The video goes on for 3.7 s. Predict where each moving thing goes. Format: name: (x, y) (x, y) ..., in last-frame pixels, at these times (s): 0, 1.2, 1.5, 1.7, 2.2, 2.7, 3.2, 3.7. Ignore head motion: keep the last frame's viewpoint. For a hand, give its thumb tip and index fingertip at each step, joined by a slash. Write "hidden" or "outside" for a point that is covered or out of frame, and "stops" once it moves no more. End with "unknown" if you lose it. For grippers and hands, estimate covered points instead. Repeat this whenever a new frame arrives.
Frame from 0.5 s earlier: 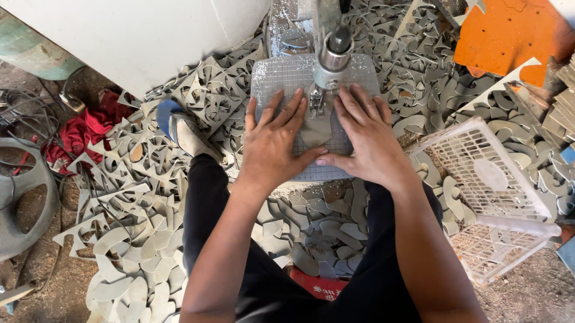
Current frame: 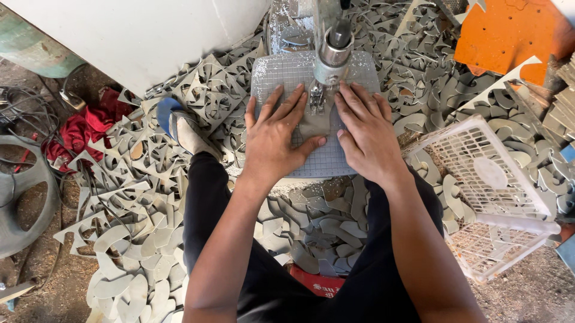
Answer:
flat grey-beige curved sheet piece: (318, 115) (327, 98) (327, 98) (328, 96) (332, 91) (335, 89) (338, 88) (339, 86)
left hand: (324, 146)/(304, 96) (316, 134)/(302, 96) (315, 131)/(300, 95) (313, 132)/(299, 95) (313, 127)/(299, 94) (311, 123)/(302, 93) (311, 118)/(301, 91) (309, 116)/(299, 89)

